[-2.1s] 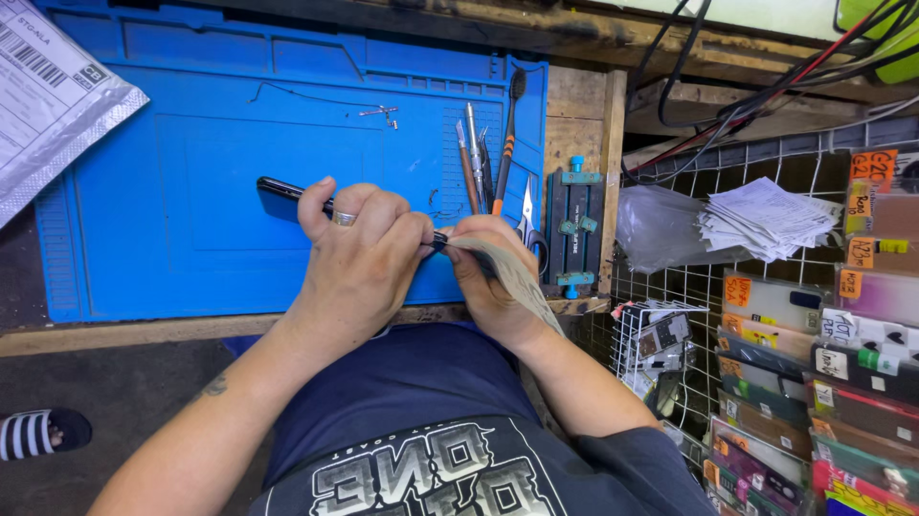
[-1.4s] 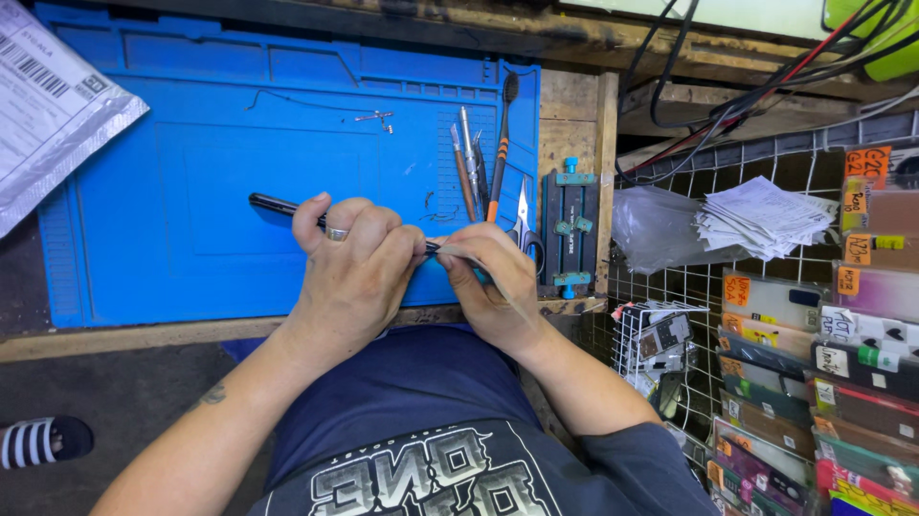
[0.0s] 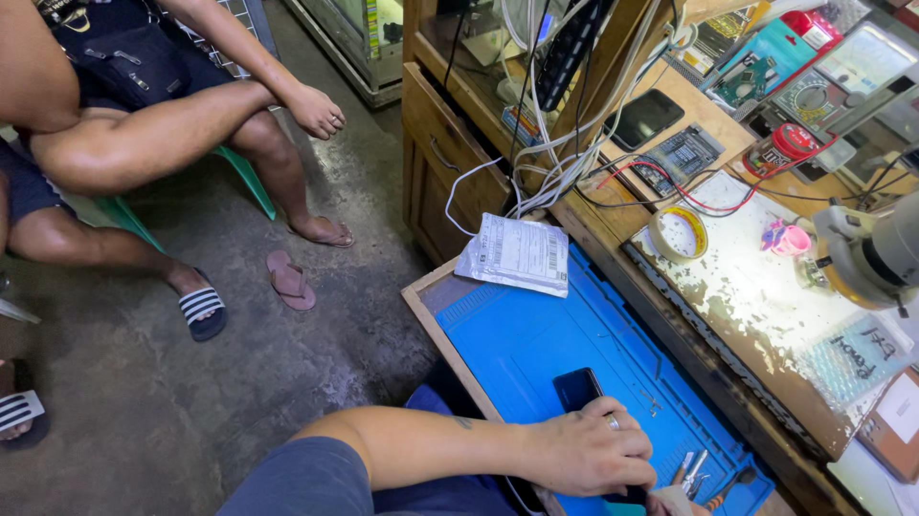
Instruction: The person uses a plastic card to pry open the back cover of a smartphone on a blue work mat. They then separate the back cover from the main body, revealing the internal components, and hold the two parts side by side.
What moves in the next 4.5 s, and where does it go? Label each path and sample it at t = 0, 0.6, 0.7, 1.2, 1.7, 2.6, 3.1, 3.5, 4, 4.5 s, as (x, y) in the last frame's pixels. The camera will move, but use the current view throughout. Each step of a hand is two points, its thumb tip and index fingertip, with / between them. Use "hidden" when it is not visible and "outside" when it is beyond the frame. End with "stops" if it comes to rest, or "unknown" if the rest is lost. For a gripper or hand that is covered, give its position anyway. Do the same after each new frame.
black smartphone: (579, 391) (490, 321) (468, 301) (520, 316) (547, 329) (538, 327) stops
translucent printed plastic card: hidden (632, 412) (614, 388) (614, 438) (629, 433) (647, 426) (625, 427) (622, 414) (643, 409) (662, 428)
left hand: (623, 492)/(641, 485) (552, 395)/(568, 381) (535, 368)/(551, 349) (577, 387)/(591, 376) (601, 406)/(620, 381) (594, 399)/(613, 388) (596, 397)/(616, 388) (595, 397)/(609, 385) (605, 394)/(622, 386) (604, 402)/(611, 390)
right hand: (649, 484)/(650, 484) (586, 396)/(589, 387) (570, 369)/(574, 361) (600, 414)/(616, 395) (616, 420)/(634, 406) (629, 407)/(636, 397) (618, 410)/(637, 396) (617, 410)/(629, 400) (623, 403)/(631, 395) (634, 409)/(638, 402)

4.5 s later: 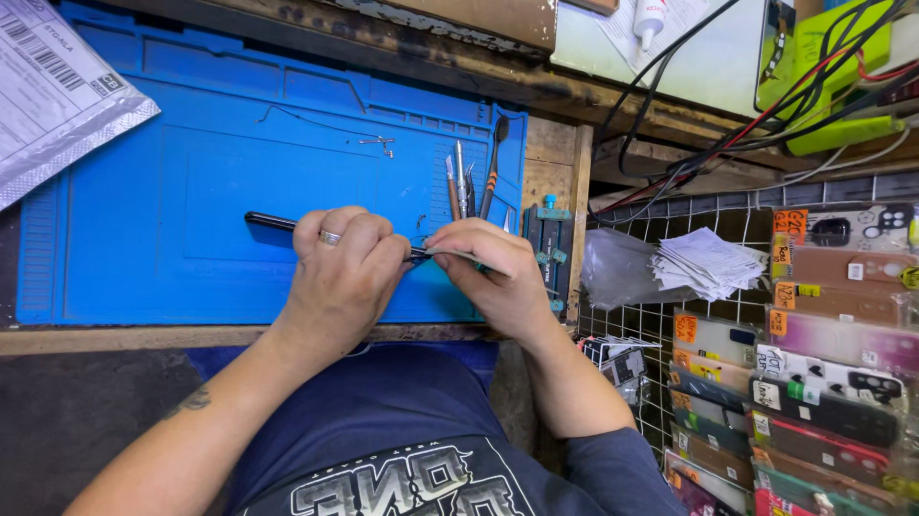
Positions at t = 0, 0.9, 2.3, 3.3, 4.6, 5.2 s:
black smartphone: (281, 224) (284, 227) (279, 231) (279, 229) (278, 233) (343, 268)
translucent printed plastic card: (471, 261) (431, 310) (421, 298) (440, 209) (458, 225) (452, 389)
left hand: (408, 266)/(404, 251) (386, 274)/(390, 252) (391, 269)/(380, 251) (402, 274)/(399, 243) (401, 279)/(398, 248) (385, 326)/(393, 310)
right hand: (438, 257)/(436, 248) (420, 288)/(426, 255) (416, 290)/(417, 264) (429, 252)/(416, 234) (432, 261)/(427, 244) (426, 333)/(430, 310)

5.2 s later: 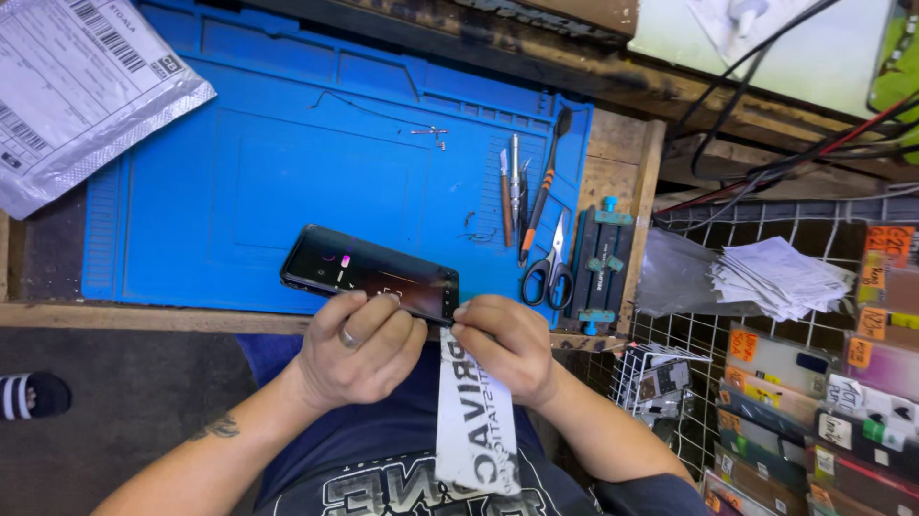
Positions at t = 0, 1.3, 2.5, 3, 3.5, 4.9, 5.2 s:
left hand: (410, 337)/(419, 322) (404, 327)/(416, 314) (321, 297)/(306, 281) (271, 261)/(268, 239) (280, 279)/(299, 231) (265, 295)/(309, 248) (235, 294)/(281, 244)
right hand: (453, 347)/(459, 326) (449, 335)/(459, 314) stops

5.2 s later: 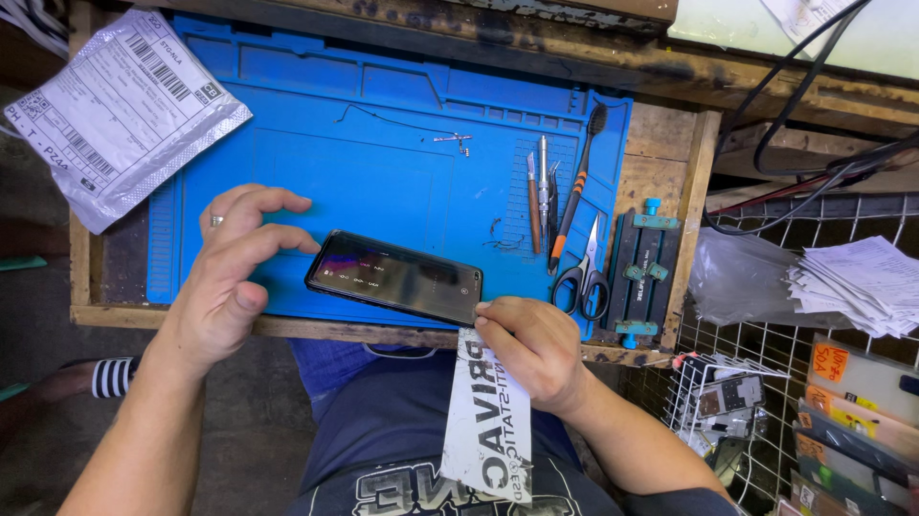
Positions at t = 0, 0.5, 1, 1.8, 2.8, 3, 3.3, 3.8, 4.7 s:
black smartphone: (395, 280) (393, 279) (393, 280) (397, 267) (329, 228) (329, 228) (332, 221) (350, 211) (350, 212)
translucent printed plastic card: (487, 417) (484, 417) (485, 417) (533, 370) (516, 209) (517, 197) (537, 194) (552, 199) (523, 216)
left hand: (253, 296)/(310, 249) (284, 308)/(327, 255) (294, 306)/(332, 255) (407, 322)/(409, 293) (458, 272)/(449, 223) (460, 271)/(446, 225) (460, 274)/(453, 225) (469, 273)/(479, 228) (470, 272)/(480, 225)
right hand: (477, 341)/(482, 317) (475, 343)/(481, 320) (475, 340)/(481, 318) (480, 320)/(494, 288) (497, 245)/(496, 224) (496, 243)/(493, 221) (500, 237)/(499, 223) stops

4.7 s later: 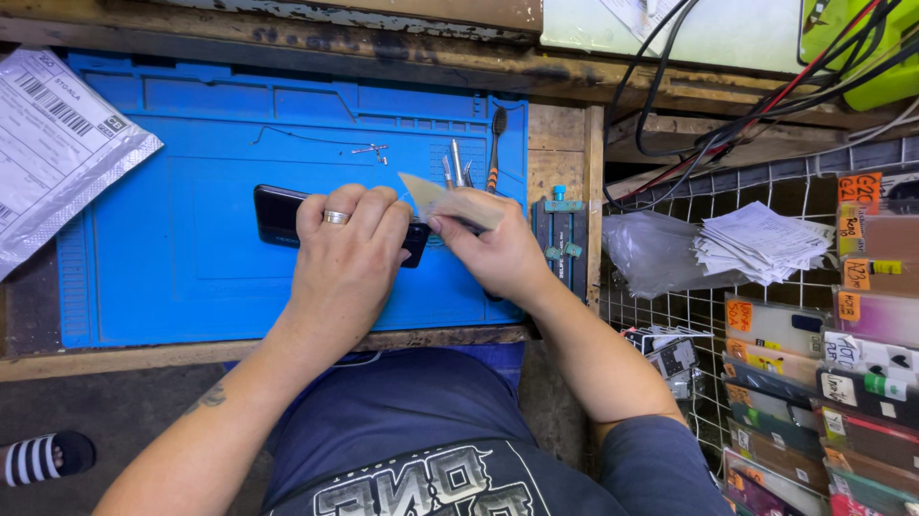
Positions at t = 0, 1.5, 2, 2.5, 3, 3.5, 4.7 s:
translucent printed plastic card: (448, 204) (468, 199) (478, 198) (467, 211) (476, 187) (461, 157) (471, 165)

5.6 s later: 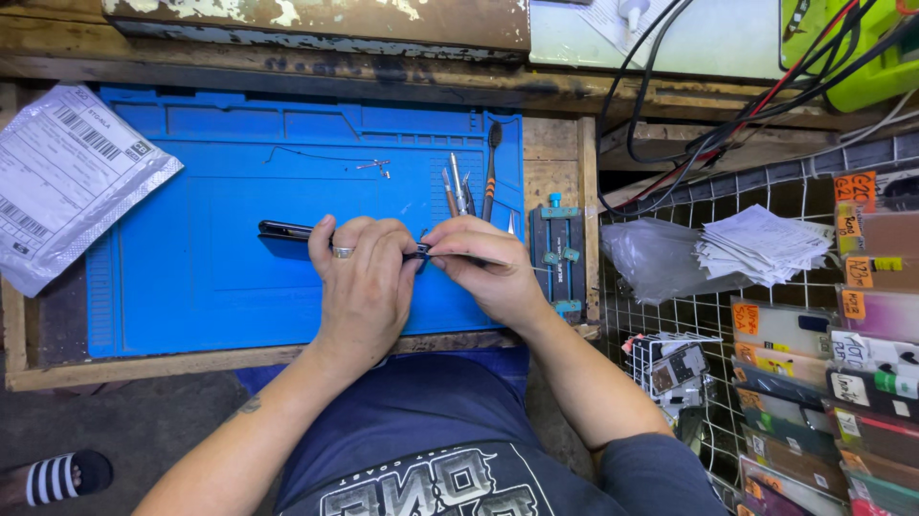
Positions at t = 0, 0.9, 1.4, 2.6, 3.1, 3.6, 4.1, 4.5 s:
translucent printed plastic card: (485, 262) (495, 249) (470, 273) (479, 253) (487, 261) (472, 270) (479, 262) (482, 267)
right hand: (437, 261)/(432, 251) (442, 250)/(438, 230) (433, 256)/(436, 249) (433, 257)/(430, 251) (440, 259)/(434, 248) stops

